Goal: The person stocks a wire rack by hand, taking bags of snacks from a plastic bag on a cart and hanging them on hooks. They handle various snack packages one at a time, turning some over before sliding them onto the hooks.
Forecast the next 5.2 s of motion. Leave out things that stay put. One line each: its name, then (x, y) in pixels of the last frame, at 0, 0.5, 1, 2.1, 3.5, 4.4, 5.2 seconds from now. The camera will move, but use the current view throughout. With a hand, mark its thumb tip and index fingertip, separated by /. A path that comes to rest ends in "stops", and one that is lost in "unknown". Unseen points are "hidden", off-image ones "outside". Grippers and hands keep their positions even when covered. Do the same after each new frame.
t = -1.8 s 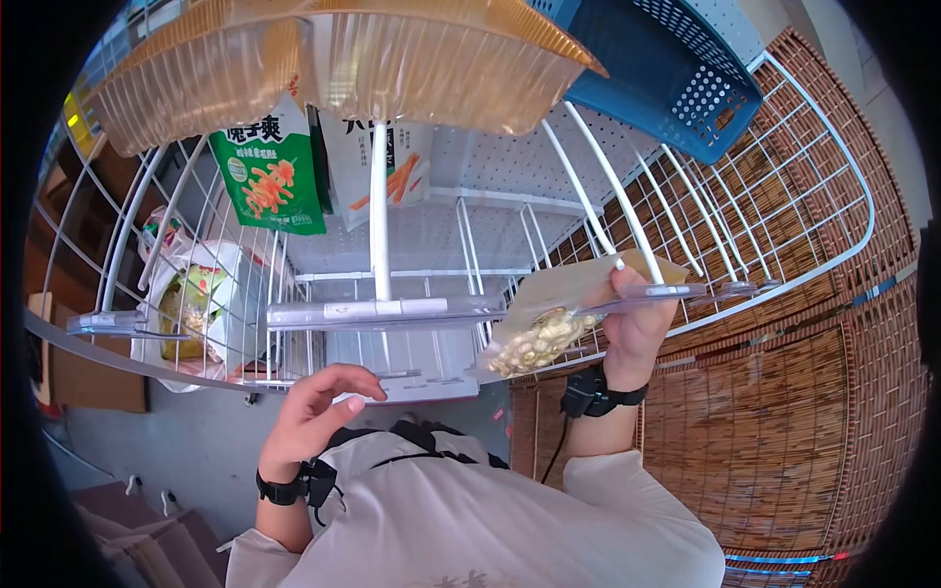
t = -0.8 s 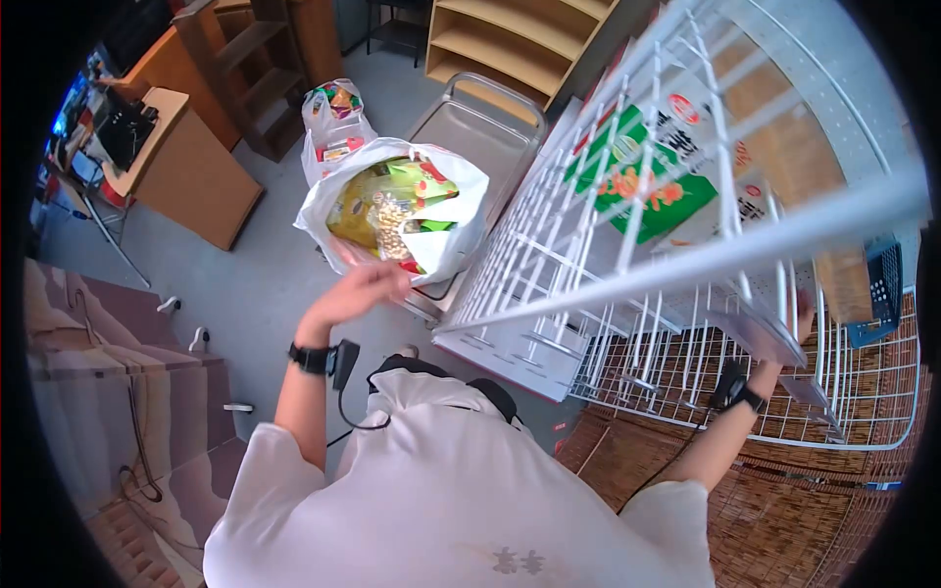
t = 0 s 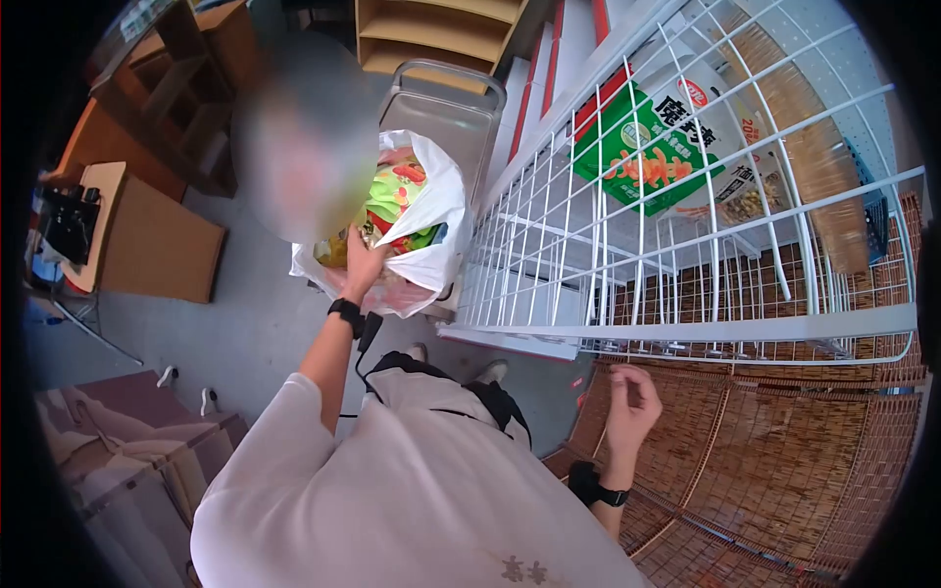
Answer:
tan pouch of nuts: (368, 253) (375, 287) (495, 396) (768, 335) (749, 213) stops
light green passion fruit snack pouches: (396, 190) (396, 190) (396, 190) (396, 190) (391, 190) (368, 194) (341, 333)
red snack packet: hidden hidden hidden hidden (389, 261) (389, 261) (420, 356)
left hand: (390, 243)/(359, 220) (371, 281)/(380, 270) (467, 439)/(508, 395) (766, 363)/(777, 336) (388, 204)/(383, 210) (356, 225)/(335, 219) (305, 414)/(288, 371)
right hand: (619, 374)/(619, 370) (458, 367)/(454, 359) (545, 422)/(549, 381) (815, 343)/(813, 325) (765, 327)/(775, 318) (677, 431)/(678, 428) (543, 471)/(538, 455)

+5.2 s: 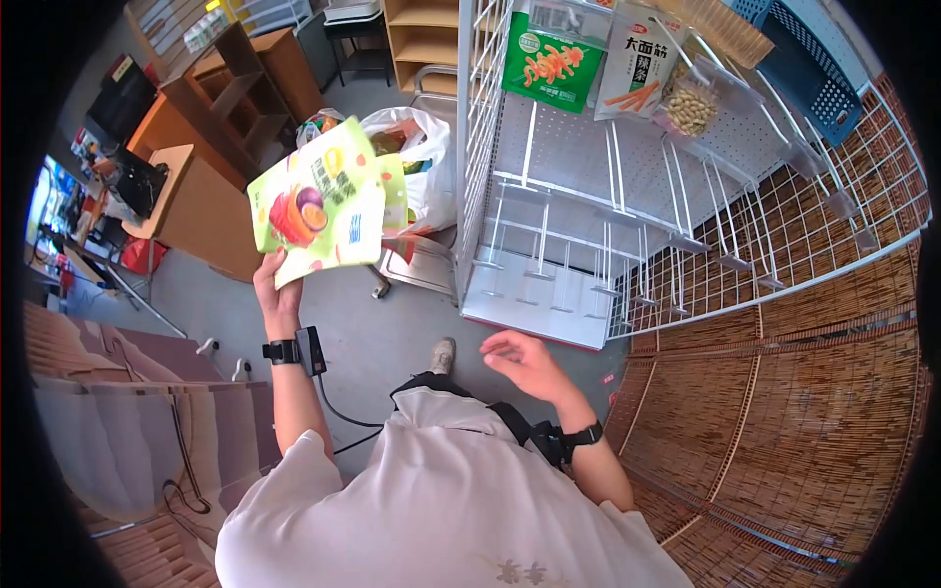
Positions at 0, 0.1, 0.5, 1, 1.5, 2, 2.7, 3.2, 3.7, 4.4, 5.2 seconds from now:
light green passion fruit snack pouches: (324, 201) (316, 228) (340, 305) (295, 286) (422, 254) (665, 414) (738, 310) (742, 229) (769, 237) (769, 221) (751, 125)
red snack packet: (394, 251) (394, 260) (368, 233) (377, 156) stops
left hand: (281, 252)/(281, 226) (274, 264)/(275, 235) (282, 306)/(286, 273) (256, 311)/(257, 282) (368, 297)/(357, 254) (630, 375)/(646, 313) (762, 279)/(759, 278) (768, 184)/(763, 188) (799, 193)/(790, 195) (799, 182)/(794, 174) (764, 113)/(759, 86)
right hand: (489, 358)/(486, 342) (459, 339)/(455, 320) (384, 240)/(380, 230) (370, 211)/(373, 210) (477, 299)/(487, 248) (714, 419)/(704, 414) (785, 309)/(783, 300) (796, 210)/(789, 203) (820, 218)/(817, 210) (821, 200)/(816, 188) (772, 207)/(774, 195)

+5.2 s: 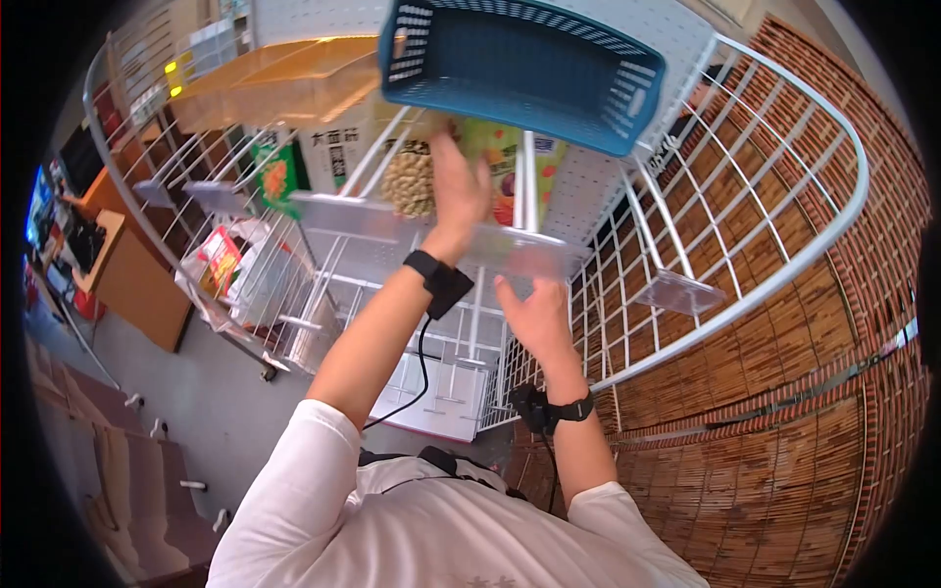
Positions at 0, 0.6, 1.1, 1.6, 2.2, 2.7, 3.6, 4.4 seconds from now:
light green passion fruit snack pouches: (507, 176) (496, 193) stops
red snack packet: (221, 257) (221, 257) (221, 257) (221, 257) (216, 273) (213, 252) (215, 283) hidden
bright green plum pouch: hidden hidden hidden hidden (201, 242) (201, 242) (201, 242) (213, 262)
left hand: (482, 154)/(456, 122) (164, 433)/(163, 426) (143, 420)/(144, 415) (151, 291)/(160, 287) (205, 277)/(218, 272) (205, 277)/(213, 270) (236, 272)/(241, 253) (209, 263)/(213, 258)
right hand: (502, 283)/(512, 263) (373, 290)/(379, 275) (192, 304)/(199, 288) (238, 279)/(243, 271) (231, 282)/(244, 273) (228, 292)/(234, 290) (220, 319)/(240, 303) (205, 334)/(217, 325)

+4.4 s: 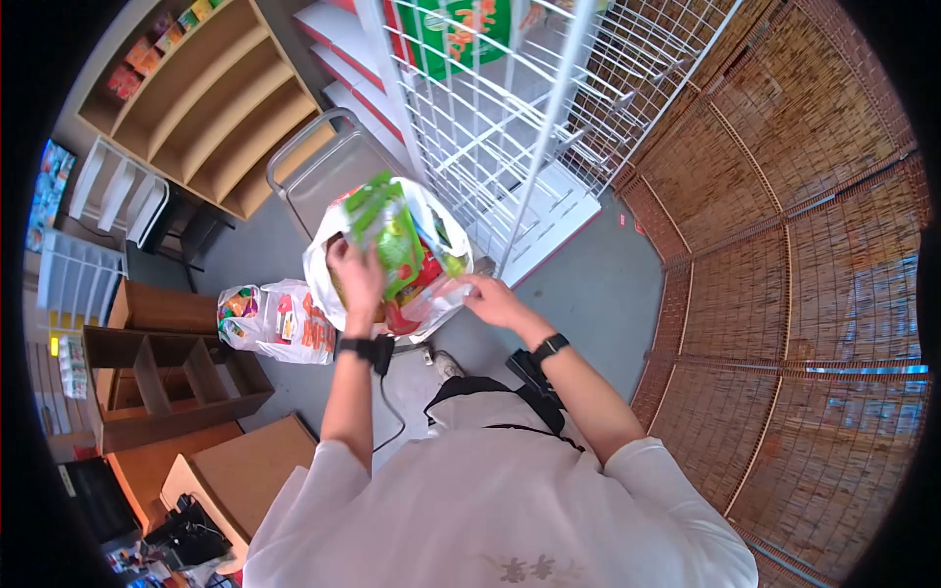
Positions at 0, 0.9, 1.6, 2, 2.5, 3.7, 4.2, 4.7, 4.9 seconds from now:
bright green plum pouch: (387, 235) (726, 234) (687, 82) (691, 42) (693, 19) outside stops
blue prune pouch: (428, 240) hidden hidden hidden hidden hidden (411, 232) (386, 296) (427, 318)
left hand: (373, 251)/(366, 247) (704, 209)/(698, 212) (665, 56)/(667, 65) (686, 20)/(681, 24) outside/(688, 0) (572, 191)/(575, 196) (433, 234)/(419, 241) (391, 303)/(396, 301) (401, 338)/(398, 326)
right hand: (468, 301)/(461, 280) (739, 216)/(733, 212) (694, 62)/(686, 60) (697, 19)/(691, 18) outside outside (647, 66)/(645, 68) (534, 271)/(517, 271) (451, 266)/(429, 242)

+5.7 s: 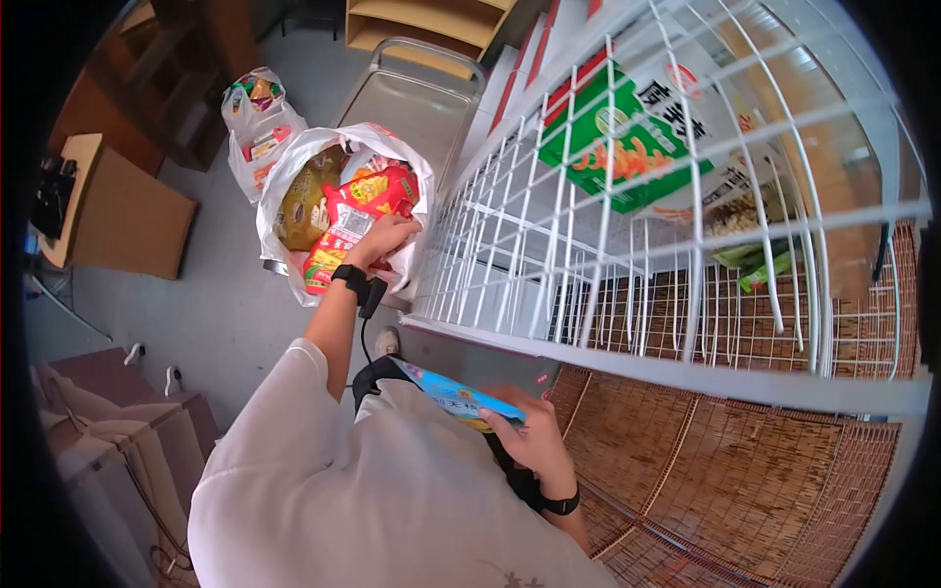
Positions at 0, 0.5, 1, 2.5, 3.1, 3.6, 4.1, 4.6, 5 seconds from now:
blue prune pouch: (460, 397) (503, 450) (534, 479) (733, 393) (764, 360) (764, 356) (766, 266) (766, 286) (766, 286)
blue prune pouch: hidden (394, 201) (381, 417) hidden hidden hidden hidden hidden hidden
left hand: (415, 228)/(410, 232) (404, 229)/(400, 217) (367, 451)/(359, 427) (780, 386)/(770, 385) (800, 358)/(792, 351) (796, 347)/(787, 341) (800, 253)/(790, 239) (723, 445)/(724, 417) (379, 282)/(354, 264)
right hand: (485, 412)/(482, 396) (533, 473)/(535, 460) (567, 497)/(566, 488) (784, 392)/(782, 384) (806, 356)/(806, 349) (809, 352)/(806, 346) (782, 341)/(791, 331) (727, 415)/(726, 409) (519, 460)/(499, 438)

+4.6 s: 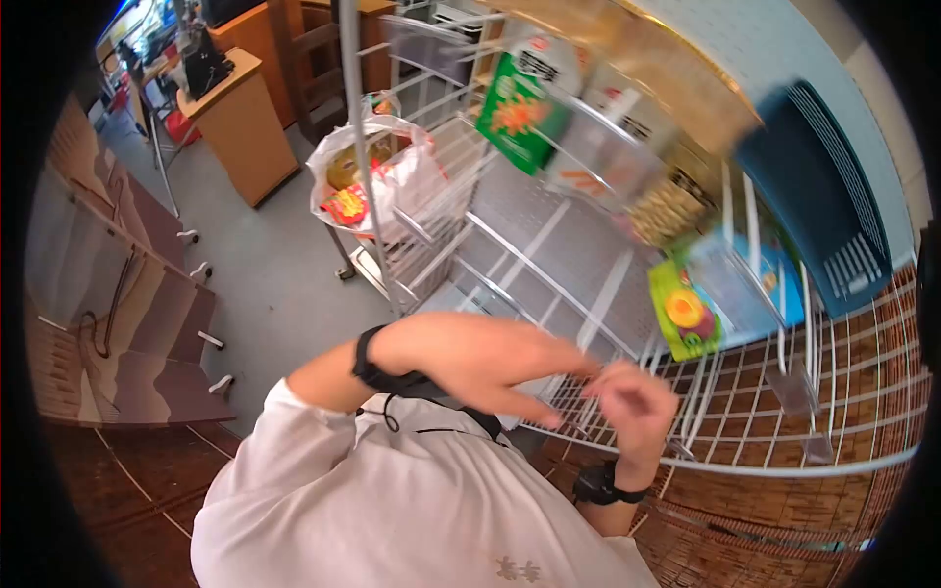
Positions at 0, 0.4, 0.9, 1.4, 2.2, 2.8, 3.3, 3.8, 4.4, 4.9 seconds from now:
white beef jerky pouches: hidden hidden hidden (419, 166) (391, 116) (305, 247) (404, 444) (596, 450) (714, 450) (764, 430)
left hand: (556, 409)/(577, 376) (359, 199)/(356, 193) (416, 200)/(432, 190) (418, 169)/(418, 157) (367, 130)/(378, 120) (248, 245)/(261, 231) (305, 355)/(388, 358) (585, 407)/(586, 409) (740, 429)/(730, 418) (793, 397)/(779, 381)
right hand: (599, 398)/(598, 387) (332, 298)/(337, 284) (314, 241)/(325, 239) (324, 231)/(336, 230) (314, 267)/(328, 263) (284, 320)/(337, 279) (448, 474)/(466, 466) (631, 479)/(634, 474) (734, 469)/(736, 464) (780, 460)/(775, 447)

